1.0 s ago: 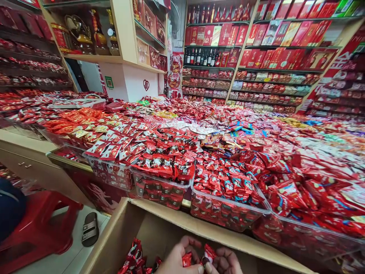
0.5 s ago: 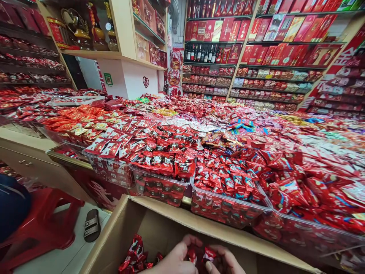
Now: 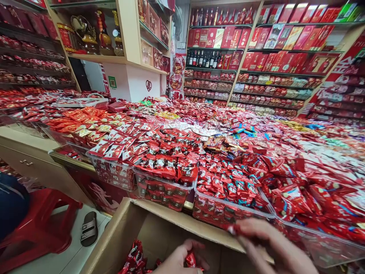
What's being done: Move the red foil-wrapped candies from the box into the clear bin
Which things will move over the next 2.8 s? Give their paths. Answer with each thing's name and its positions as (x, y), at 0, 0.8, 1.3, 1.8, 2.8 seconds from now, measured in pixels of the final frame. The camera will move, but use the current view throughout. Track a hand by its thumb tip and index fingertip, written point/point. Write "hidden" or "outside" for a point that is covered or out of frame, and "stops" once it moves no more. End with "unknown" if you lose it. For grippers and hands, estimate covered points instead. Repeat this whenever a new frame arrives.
red foil-wrapped candy: (190, 260) (191, 264) (196, 266) (202, 268) (206, 256)
left hand: outside/(204, 252) outside/(203, 264) unknown
right hand: (238, 231)/(236, 221) (216, 188)/(215, 190) (220, 187)/(215, 184) (207, 264)/outside (217, 264)/(217, 250)

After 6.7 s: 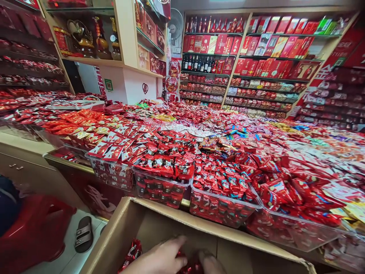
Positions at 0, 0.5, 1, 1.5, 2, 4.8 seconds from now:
red foil-wrapped candy: hidden (201, 247) (202, 248) (204, 257) (261, 195) hidden
left hand: (186, 263)/(189, 242) (202, 254)/(200, 238) (202, 253)/(200, 238) (202, 259)/(202, 243) (198, 266)/(200, 255) (189, 261)/(187, 260)

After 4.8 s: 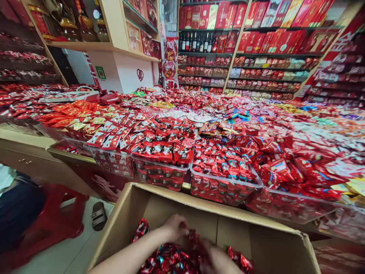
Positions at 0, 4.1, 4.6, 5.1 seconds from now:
red foil-wrapped candy: hidden hidden (188, 223) (193, 231)

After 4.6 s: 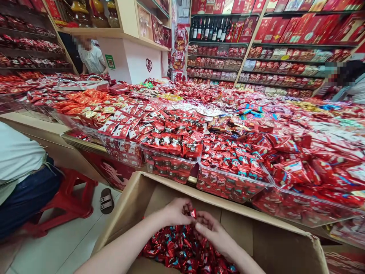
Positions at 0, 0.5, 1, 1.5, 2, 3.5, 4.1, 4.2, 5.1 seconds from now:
red foil-wrapped candy: (192, 214) (197, 222) (241, 167) (204, 155) (208, 166) hidden hidden hidden hidden
left hand: (192, 221)/(192, 215) (197, 229)/(198, 219) (188, 240)/(194, 227) unknown
right hand: (197, 226)/(193, 217) (203, 221)/(201, 226) (244, 166)/(240, 161) (209, 150)/(206, 152) (211, 155)/(212, 157) (217, 162)/(213, 162) (221, 162)/(211, 159) (223, 163)/(212, 161) (225, 164)/(218, 162)

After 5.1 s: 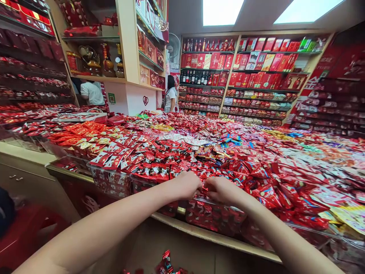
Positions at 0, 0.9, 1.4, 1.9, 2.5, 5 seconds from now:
red foil-wrapped candy: hidden hidden hidden (191, 267) (196, 262) (213, 173)
right hand: (212, 193)/(205, 191) (217, 198)/(212, 201) (193, 251)/(190, 243) (195, 265)/(200, 264) (198, 270)/(197, 260) (215, 171)/(213, 171)

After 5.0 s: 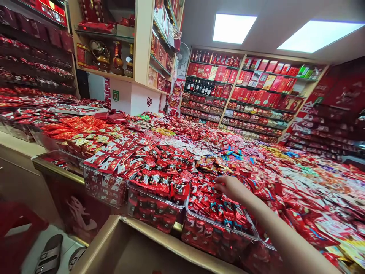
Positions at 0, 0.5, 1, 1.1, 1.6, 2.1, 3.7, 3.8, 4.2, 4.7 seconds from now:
red foil-wrapped candy: hidden hidden hidden outside outside outside (193, 195) hidden hidden hidden
right hand: (219, 186)/(216, 186) (211, 238)/(206, 233) outside outside outside outside (197, 192)/(193, 194) (198, 190)/(195, 191) (204, 211)/(202, 216) (201, 208)/(199, 216)

